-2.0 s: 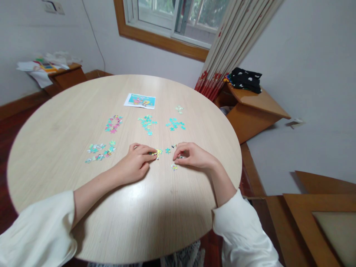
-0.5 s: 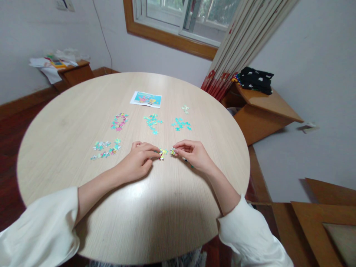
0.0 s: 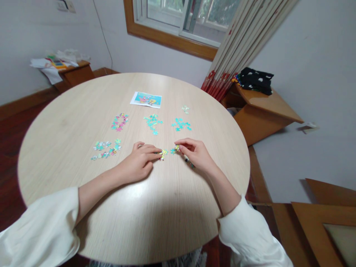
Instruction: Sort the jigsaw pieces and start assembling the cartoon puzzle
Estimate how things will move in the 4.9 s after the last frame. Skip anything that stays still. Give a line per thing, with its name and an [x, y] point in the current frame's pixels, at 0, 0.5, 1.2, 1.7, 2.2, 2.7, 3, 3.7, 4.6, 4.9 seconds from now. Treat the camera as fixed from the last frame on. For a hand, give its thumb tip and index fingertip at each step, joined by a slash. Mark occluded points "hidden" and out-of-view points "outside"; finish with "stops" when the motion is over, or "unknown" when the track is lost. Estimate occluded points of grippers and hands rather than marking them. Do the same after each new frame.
yellow-green jigsaw piece: [177, 148] [174, 169] stops
left hand: [150, 162]/[164, 160] [149, 160]/[162, 160] [149, 160]/[162, 160] [148, 156]/[159, 157] [151, 153]/[152, 156] [149, 151]/[147, 154] [148, 152]/[146, 154] [146, 148]/[145, 152] [143, 152]/[139, 153] [142, 151]/[139, 152]
right hand: [177, 147]/[174, 146] [173, 168]/[174, 169] [176, 169]/[180, 170] [195, 144]/[192, 145] [195, 148]/[195, 149] [197, 146]/[202, 147] [197, 146]/[202, 148] [188, 141]/[191, 145] [185, 139]/[198, 149] [186, 141]/[192, 145]

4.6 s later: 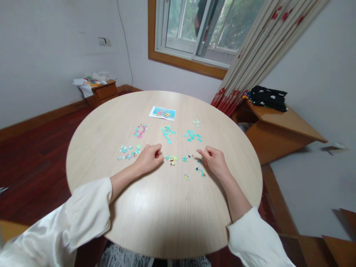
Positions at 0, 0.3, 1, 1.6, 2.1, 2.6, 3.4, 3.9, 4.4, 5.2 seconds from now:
left hand: [159, 157]/[157, 157] [159, 156]/[157, 156] [158, 155]/[156, 155] [162, 151]/[160, 153] [162, 152]/[162, 153] [163, 151]/[162, 153] [167, 169]/[178, 167] [165, 162]/[174, 162] [164, 167]/[175, 166] [163, 169]/[176, 168]
right hand: [197, 149]/[208, 159] [197, 151]/[203, 154] [205, 154]/[210, 156] [201, 147]/[198, 151] [196, 149]/[197, 154] [195, 152]/[192, 149] [197, 154]/[190, 155] [193, 157]/[190, 157] [186, 160]/[184, 157] [185, 162]/[183, 160]

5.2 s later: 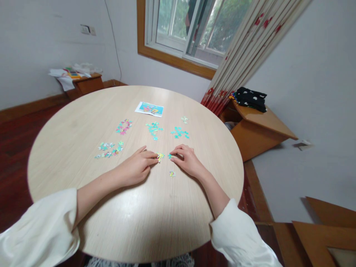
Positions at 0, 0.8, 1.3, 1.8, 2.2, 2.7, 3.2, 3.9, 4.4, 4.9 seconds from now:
teal and yellow jigsaw piece: hidden hidden hidden [185, 158] [185, 157] [184, 156] [165, 160] stops
left hand: [147, 166]/[160, 165] [146, 166]/[159, 165] [147, 158]/[154, 160] [145, 158]/[153, 160] [145, 159]/[154, 160] [146, 162]/[157, 163] [149, 164]/[159, 166] stops
right hand: [171, 158]/[169, 156] [171, 159]/[169, 157] [171, 159]/[170, 157] [191, 148]/[185, 148] [186, 155]/[185, 153] [183, 154]/[186, 153] [164, 156]/[165, 156] [161, 158]/[162, 161] [162, 159]/[163, 162] [165, 162]/[163, 156]

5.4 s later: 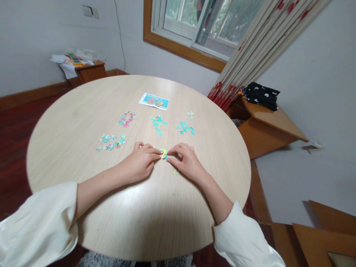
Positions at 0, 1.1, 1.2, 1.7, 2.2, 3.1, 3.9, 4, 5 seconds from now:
teal jigsaw piece: [175, 153] [175, 153] [175, 153] [175, 153] [175, 153] [173, 156] [169, 157] stops
right hand: [167, 159]/[167, 156] [176, 157]/[165, 160] [176, 157]/[166, 161] [190, 149]/[183, 149] [185, 151]/[180, 147] [173, 157]/[169, 154] [170, 159]/[168, 157] [171, 158]/[168, 160] [178, 156]/[169, 159]

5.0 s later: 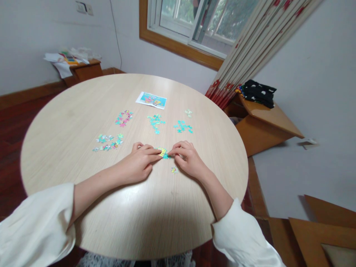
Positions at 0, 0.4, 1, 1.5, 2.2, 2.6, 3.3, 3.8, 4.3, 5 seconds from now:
black and white patterned jigsaw piece: [180, 148] [180, 148] [180, 148] [180, 149] [181, 147] [164, 162] [161, 161] stops
left hand: [148, 164]/[164, 161] [149, 164]/[164, 161] [149, 162]/[165, 159] [148, 161]/[163, 160] [148, 154]/[156, 156] [148, 159]/[160, 154] stops
right hand: [176, 155]/[167, 158] [175, 155]/[165, 158] [188, 147]/[181, 147] [179, 149]/[180, 149] [183, 147]/[178, 149] [165, 162]/[161, 164] [163, 161]/[162, 164] [162, 164]/[162, 167] [161, 165]/[160, 168] [169, 162]/[158, 163]

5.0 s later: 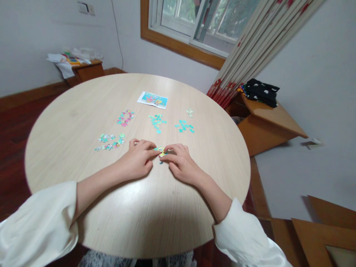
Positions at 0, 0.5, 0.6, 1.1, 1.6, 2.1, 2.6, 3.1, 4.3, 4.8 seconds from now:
yellow-green jigsaw piece: [175, 170] [175, 170] [175, 170] [175, 170] [174, 171] [164, 156] [158, 157] [158, 160] [147, 150] [108, 136]
left hand: [148, 160]/[162, 156] [149, 158]/[162, 156] [150, 159]/[163, 159] [151, 160]/[163, 163] [147, 152]/[155, 156] [160, 154]/[162, 156] [158, 153]/[156, 158] [156, 156]/[155, 160] [146, 146]/[145, 151] [108, 134]/[104, 137]
right hand: [170, 161]/[159, 163] [184, 151]/[178, 154] [182, 154]/[177, 158] [174, 174]/[175, 170] [174, 172]/[173, 173] [167, 157]/[165, 158] [165, 156]/[163, 156] [165, 161]/[162, 162] [165, 158]/[164, 161] [165, 158]/[164, 162]

